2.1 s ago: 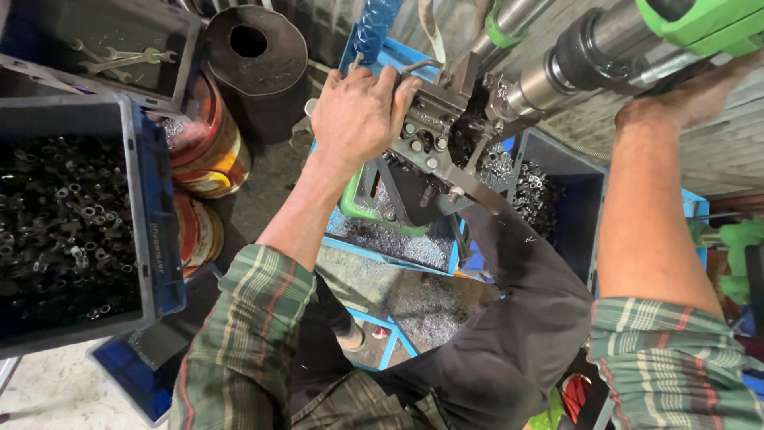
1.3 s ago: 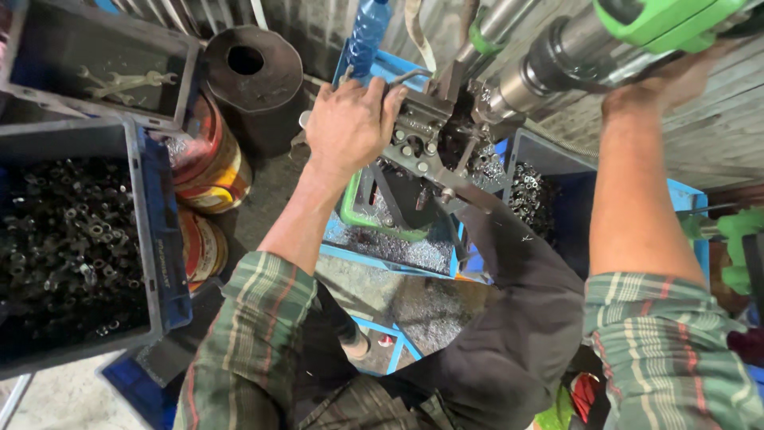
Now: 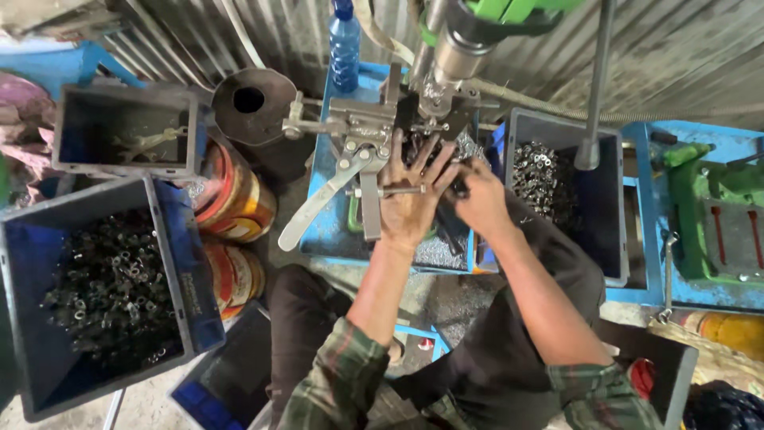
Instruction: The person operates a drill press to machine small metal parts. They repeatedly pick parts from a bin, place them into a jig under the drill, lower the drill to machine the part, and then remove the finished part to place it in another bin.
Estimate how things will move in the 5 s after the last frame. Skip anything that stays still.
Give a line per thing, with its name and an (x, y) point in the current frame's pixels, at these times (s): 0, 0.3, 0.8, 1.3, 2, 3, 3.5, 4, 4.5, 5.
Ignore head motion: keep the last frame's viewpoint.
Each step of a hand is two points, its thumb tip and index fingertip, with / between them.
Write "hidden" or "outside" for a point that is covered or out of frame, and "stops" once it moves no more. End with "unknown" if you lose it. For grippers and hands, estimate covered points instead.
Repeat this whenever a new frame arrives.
silver toggle clamp lever: (320, 201) (320, 201) (320, 201) (320, 201) (316, 189) (311, 176) (323, 150) stops
drill press feed handle: (598, 84) (598, 84) (598, 84) (598, 84) (598, 84) (598, 84) (607, 57) (612, 42) (627, 27) (627, 20)
small dark metal part: hidden (432, 181) (412, 151) (438, 154) (415, 147) hidden hidden hidden hidden hidden
left hand: (384, 163)/(399, 131) (392, 167)/(412, 167) (145, 288)/(151, 298) (253, 208)/(239, 189) (352, 147)/(319, 120) (349, 127)/(323, 107) (357, 106)/(334, 87) (357, 100)/(334, 91) stops
right hand: (446, 189)/(454, 174) (433, 185)/(436, 167) (443, 167)/(408, 152) (434, 156)/(436, 135) (427, 177)/(419, 147) (515, 135)/(525, 125) unknown

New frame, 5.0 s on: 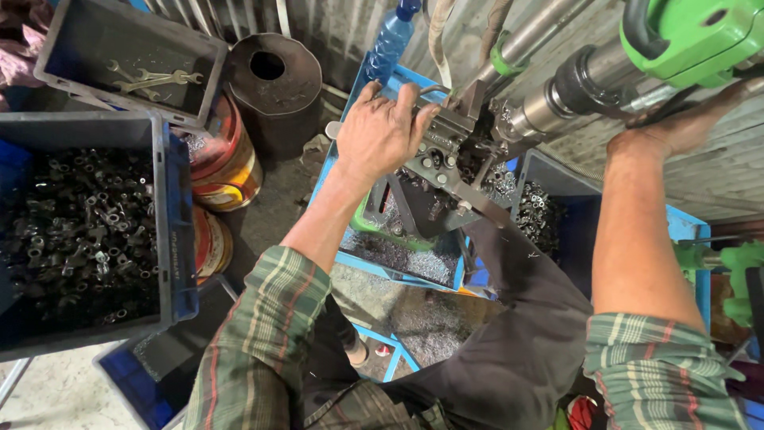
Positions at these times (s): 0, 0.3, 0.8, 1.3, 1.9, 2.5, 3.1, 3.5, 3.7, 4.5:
silver toggle clamp lever: (380, 150) (380, 150) (379, 151) (378, 153) (373, 194) (363, 192) (363, 192) (363, 192) (363, 192) (356, 181)
drill press feed handle: (668, 107) (673, 105) (663, 103) (670, 105) (672, 151) stops
small dark metal part: hidden hidden hidden hidden hidden (475, 174) (510, 190) (488, 190) (489, 174) (493, 152)
left hand: (432, 107)/(410, 95) (432, 109)/(413, 93) (433, 109)/(410, 99) (429, 112)/(402, 83) (362, 187)/(406, 192) (444, 162)/(470, 162) (174, 237)/(176, 241) (179, 215)/(168, 213) (298, 195)/(289, 176) (416, 145)/(390, 111)
right hand: (752, 87)/(728, 63) (754, 86)/(726, 50) (753, 66)/(726, 27) (746, 81)/(705, 47) (496, 187)/(509, 174) (491, 194)/(499, 185) (532, 189)/(525, 179) (504, 190)/(493, 174) (488, 186)/(499, 163) (478, 160)/(488, 144)

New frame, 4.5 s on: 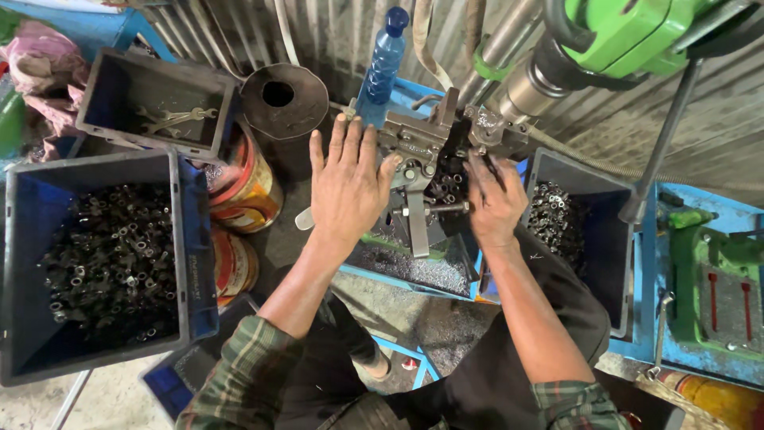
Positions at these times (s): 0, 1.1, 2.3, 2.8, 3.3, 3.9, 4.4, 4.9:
silver toggle clamp lever: (347, 197) (363, 163) (366, 164) (365, 165) (363, 165) (364, 164) (355, 176) (361, 210)
drill press feed handle: (663, 137) (643, 110) (673, 94) (665, 92) (662, 89) (655, 85) (655, 94) (666, 137)
left hand: (396, 158)/(369, 127) (405, 126)/(384, 102) (405, 121)/(385, 107) (405, 121)/(385, 108) (406, 120)/(385, 107) (405, 121)/(384, 109) (395, 131)/(355, 85) (330, 203)/(379, 207)
right hand: (467, 166)/(472, 150) (719, 147)/(739, 159) (760, 63)/(754, 30) (741, 54)/(718, 23) (722, 38)/(692, 30) (697, 35)/outside (742, 35)/(686, 29) (512, 190)/(518, 173)

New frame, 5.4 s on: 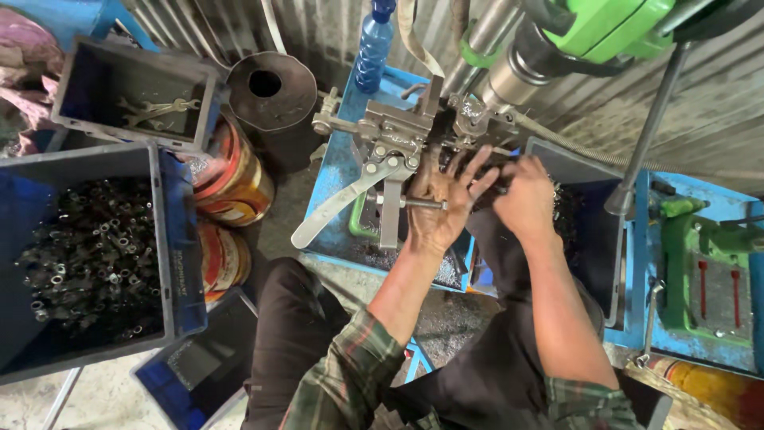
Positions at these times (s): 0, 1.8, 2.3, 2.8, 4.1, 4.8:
silver toggle clamp lever: (335, 203) (347, 154) stops
drill press feed handle: (649, 127) (649, 127) (700, 120) (669, 78) (659, 80) (652, 81)
left hand: (424, 158)/(443, 135) (385, 107)/(364, 74) (388, 101)/(367, 91) (386, 97)/(367, 95) stops

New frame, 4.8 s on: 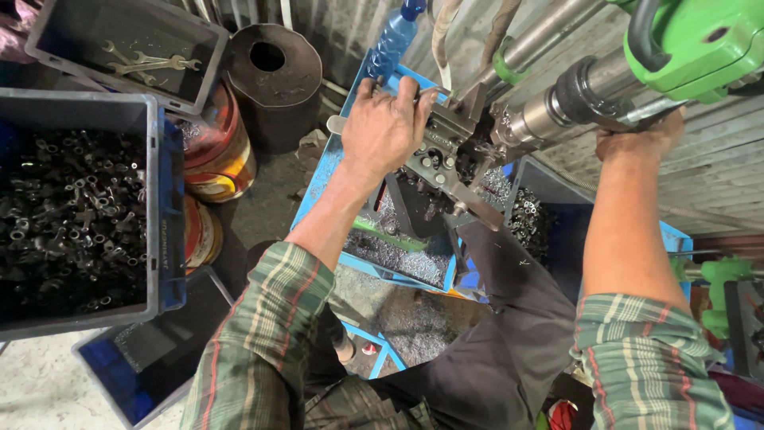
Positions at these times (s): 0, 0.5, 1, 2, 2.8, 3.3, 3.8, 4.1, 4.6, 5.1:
silver toggle clamp lever: (380, 146) (379, 147) (378, 192) (358, 193) (358, 193) (351, 178) (350, 171) (354, 172) (373, 143) (377, 144)
drill press feed handle: (645, 123) (647, 110) (694, 165) (663, 164) (663, 164) (663, 164) (663, 164) (663, 164) (663, 164) (760, 149)
small dark metal part: hidden hidden hidden (396, 262) (472, 194) (490, 158) (490, 152) (492, 151) hidden hidden
left hand: (432, 97)/(410, 96) (433, 96)/(412, 95) (357, 162)/(341, 149) (380, 240)/(394, 249) (289, 204)/(280, 187) (408, 138)/(384, 108) (415, 135)/(391, 105) (416, 135)/(393, 104) (431, 107)/(414, 73) (433, 106)/(412, 85)
right hand: (681, 91)/(656, 73) (701, 55)/(676, 29) (716, 215)/(691, 204) (477, 209)/(482, 194) (463, 194)/(476, 185) (477, 169)/(489, 161) (485, 189)/(487, 160) (488, 162)/(492, 147) (678, 221)/(699, 201) outside/(756, 229)

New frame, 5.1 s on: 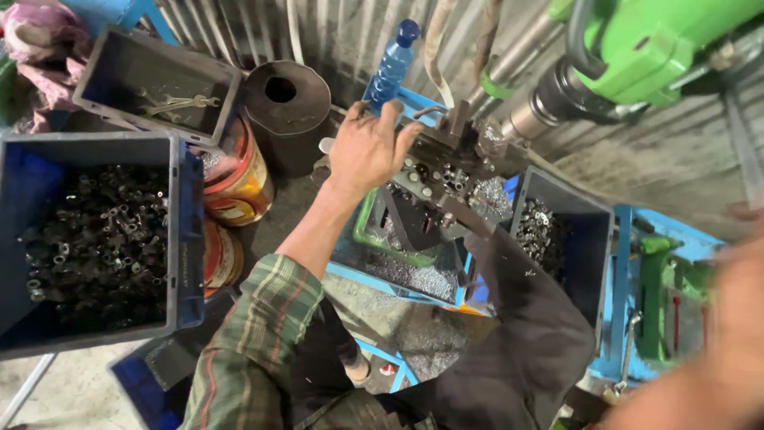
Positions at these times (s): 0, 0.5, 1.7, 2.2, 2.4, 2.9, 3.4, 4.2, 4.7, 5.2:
silver toggle clamp lever: (370, 164) (371, 165) (369, 165) (370, 163) (365, 169) (365, 210) (360, 208) (360, 208) (360, 208) (363, 201)
drill press feed handle: (740, 146) (643, 131) (637, 129) (638, 120) (637, 130) (656, 164) stops
left hand: (417, 125)/(397, 107) (417, 122)/(397, 112) (417, 121)/(398, 115) (417, 117)/(397, 116) (412, 127)/(392, 108) (342, 194)/(383, 202) (438, 179)/(458, 157) (181, 249)/(162, 266) (233, 232)/(222, 224) (409, 161)/(382, 128)
right hand: outside/(739, 226) (640, 121)/(624, 123) (672, 95)/(648, 85) (720, 56)/(678, 31) (693, 96)/(646, 83) (541, 188)/(545, 190) (485, 217)/(483, 203) (476, 186)/(485, 177) (475, 178)/(480, 175) (474, 180)/(479, 177)

